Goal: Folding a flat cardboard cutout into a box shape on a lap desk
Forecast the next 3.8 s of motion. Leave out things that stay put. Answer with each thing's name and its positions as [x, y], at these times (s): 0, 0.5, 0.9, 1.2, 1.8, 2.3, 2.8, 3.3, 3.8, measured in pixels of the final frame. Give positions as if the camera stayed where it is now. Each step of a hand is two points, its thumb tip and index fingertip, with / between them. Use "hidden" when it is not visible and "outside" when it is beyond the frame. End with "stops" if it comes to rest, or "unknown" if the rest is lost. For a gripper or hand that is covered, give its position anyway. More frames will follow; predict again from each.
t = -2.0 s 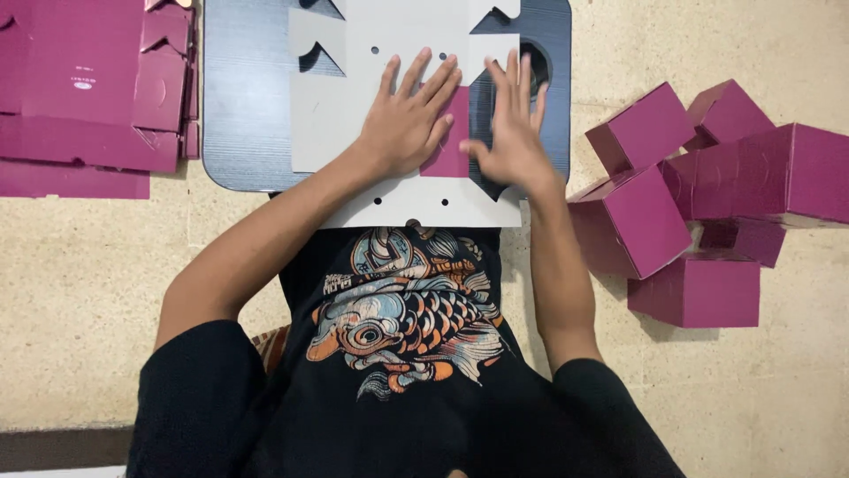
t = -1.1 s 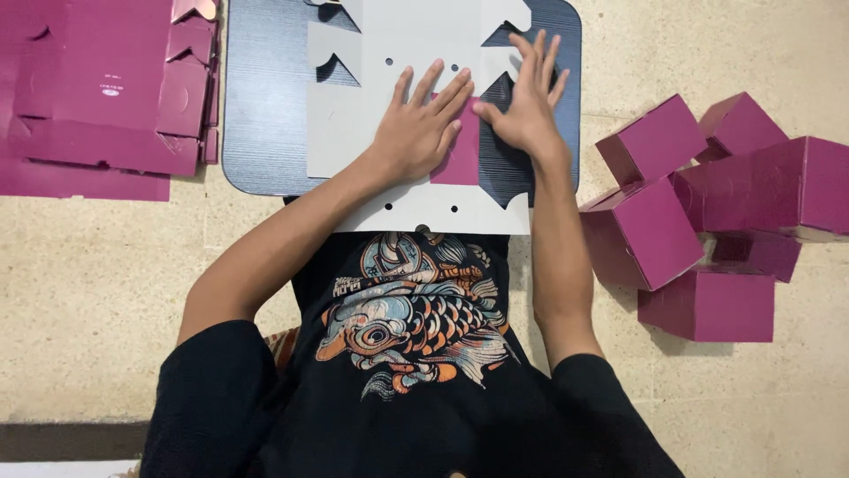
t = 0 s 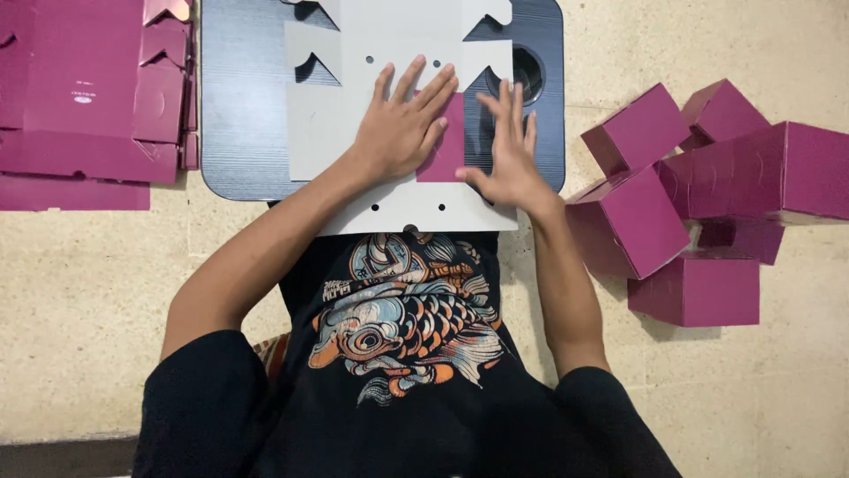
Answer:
left hand: [449, 121]/[457, 75] [453, 138]/[463, 84] [447, 124]/[459, 79] stops
right hand: [445, 172]/[486, 90] [462, 93]/[501, 19] [445, 173]/[486, 92] [452, 159]/[496, 86] [458, 136]/[506, 64] [454, 143]/[499, 71] [460, 89]/[499, 30] [450, 173]/[487, 94] [455, 93]/[509, 26]

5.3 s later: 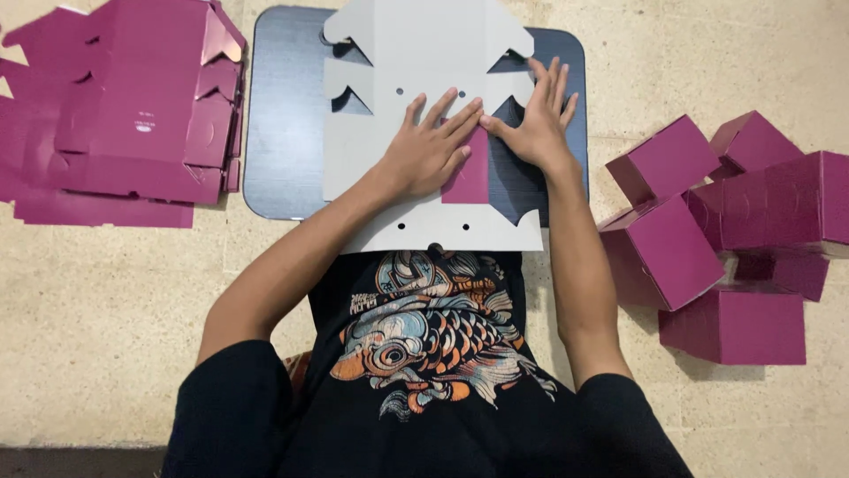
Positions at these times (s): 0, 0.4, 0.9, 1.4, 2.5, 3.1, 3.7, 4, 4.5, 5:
white and magenta cardboard box cutout: [431, 117] [432, 114] [433, 113] [431, 112] [429, 111] [437, 116] [420, 107] [421, 103] [427, 106] [434, 102]
left hand: [469, 149]/[482, 109] [472, 144]/[486, 105] [472, 146]/[486, 106] [472, 142]/[484, 103] [370, 163]/[315, 128] [391, 165]/[383, 124] [388, 158]/[384, 119] [385, 151]/[382, 106] [400, 212]/[393, 153] [353, 214]/[377, 194]
right hand: [479, 118]/[529, 61] [479, 191]/[519, 120] [486, 111]/[531, 49] [479, 201]/[516, 126] [464, 190]/[492, 134] [435, 176]/[436, 120] [398, 171]/[397, 120] [402, 193]/[394, 126] [407, 201]/[404, 138] [402, 192]/[405, 127]

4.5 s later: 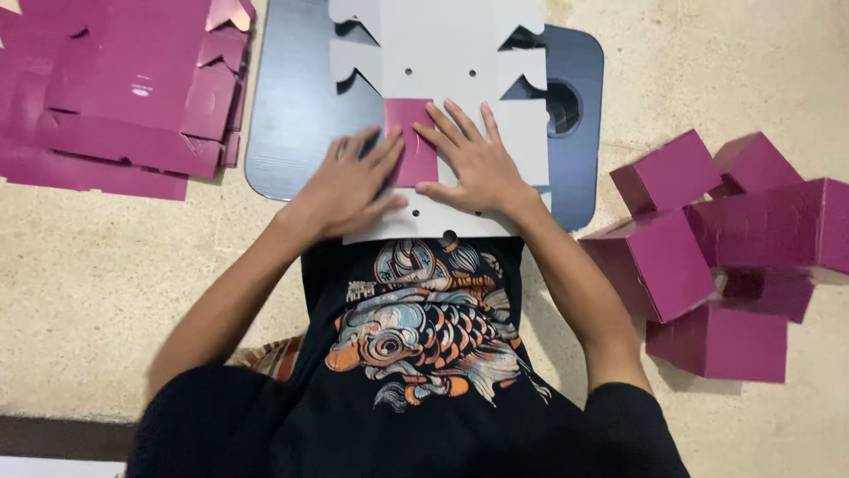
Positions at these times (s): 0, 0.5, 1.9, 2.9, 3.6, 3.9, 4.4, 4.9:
left hand: [405, 202]/[403, 142] [359, 201]/[385, 182] [382, 158]/[388, 93] [385, 167]/[393, 97] [388, 180]/[407, 85] [394, 172]/[403, 92] [398, 132]/[389, 82] [388, 177]/[391, 85]
right hand: [413, 192]/[415, 128] [410, 182]/[417, 116] [414, 142]/[418, 94] stops

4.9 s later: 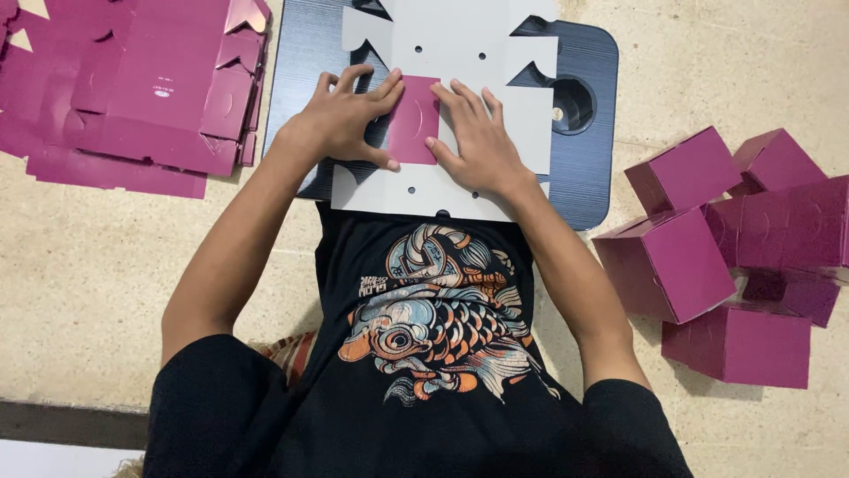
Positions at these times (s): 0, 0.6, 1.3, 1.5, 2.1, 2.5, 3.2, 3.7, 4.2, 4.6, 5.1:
white and magenta cardboard box cutout: [448, 80] [442, 84] [451, 85] [453, 86] [469, 88] [449, 99] stops
left hand: [399, 172]/[402, 82] [444, 231]/[424, 192] [399, 217]/[398, 167] [388, 171]/[393, 169] [395, 161]/[368, 128] [393, 151]/[360, 138] [405, 149]/[418, 114] [408, 157]/[419, 114] [412, 157]/[426, 119] [402, 150]/[401, 138] [410, 185]/[423, 120]
right hand: [427, 140]/[432, 88] [440, 120]/[435, 91] [443, 122]/[450, 86] [470, 134]/[472, 110] [469, 177]/[478, 128] [472, 166]/[476, 136] [506, 189]/[494, 170] [485, 196]/[495, 157] [437, 189]/[430, 101] [383, 179]/[374, 97] [430, 187]/[450, 106]

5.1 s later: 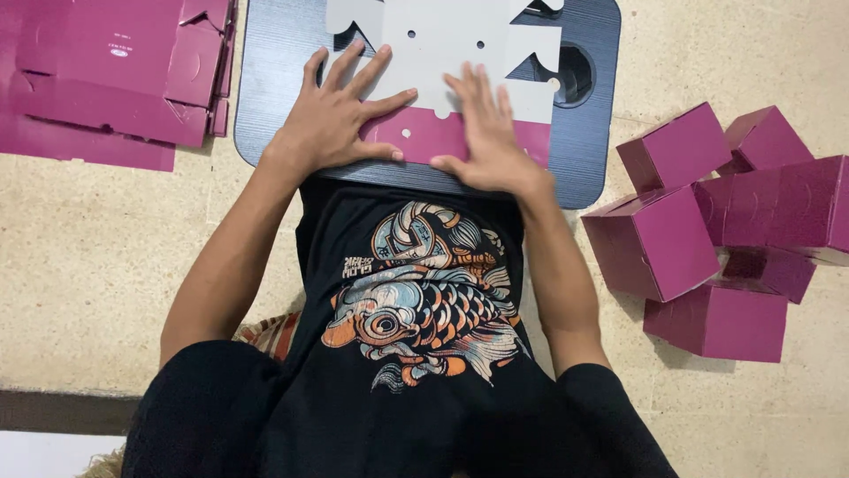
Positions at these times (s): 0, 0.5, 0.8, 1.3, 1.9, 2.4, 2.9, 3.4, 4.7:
left hand: [402, 160]/[416, 90] [404, 160]/[417, 93] [405, 163]/[419, 91] [404, 164]/[419, 93] [431, 137]/[408, 75] [443, 206]/[386, 180] [422, 201]/[387, 171] [413, 194]/[392, 152] [400, 191]/[392, 159]
right hand: [424, 163]/[446, 74] [474, 169]/[499, 84] [427, 167]/[432, 74] [408, 162]/[425, 79] [485, 170]/[501, 102] [481, 174]/[503, 106] [472, 176]/[495, 100] [400, 163]/[404, 95] [499, 173]/[517, 116]

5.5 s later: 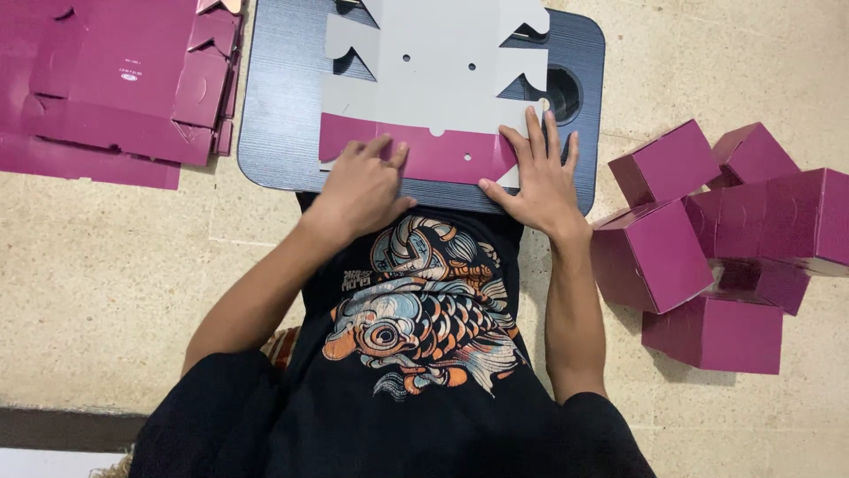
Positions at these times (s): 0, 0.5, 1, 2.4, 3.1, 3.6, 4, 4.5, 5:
white and magenta cardboard box cutout: [438, 84] [438, 83] [438, 82] [471, 60] [486, 92] [499, 112] stops
left hand: [411, 205]/[399, 156] [463, 216]/[453, 186] [421, 183]/[412, 160] [398, 146]/[408, 144] [349, 144]/[378, 118] [345, 174]/[390, 165] [367, 190]/[394, 168] [387, 128]/[380, 117] [386, 123]/[394, 102]
right hand: [479, 184]/[501, 128] [474, 183]/[501, 126] [477, 182]/[511, 140] [415, 187]/[399, 134] [419, 158]/[428, 107] [425, 170]/[436, 123] [408, 140]/[425, 111] [411, 145]/[413, 101] [402, 159]/[404, 109]

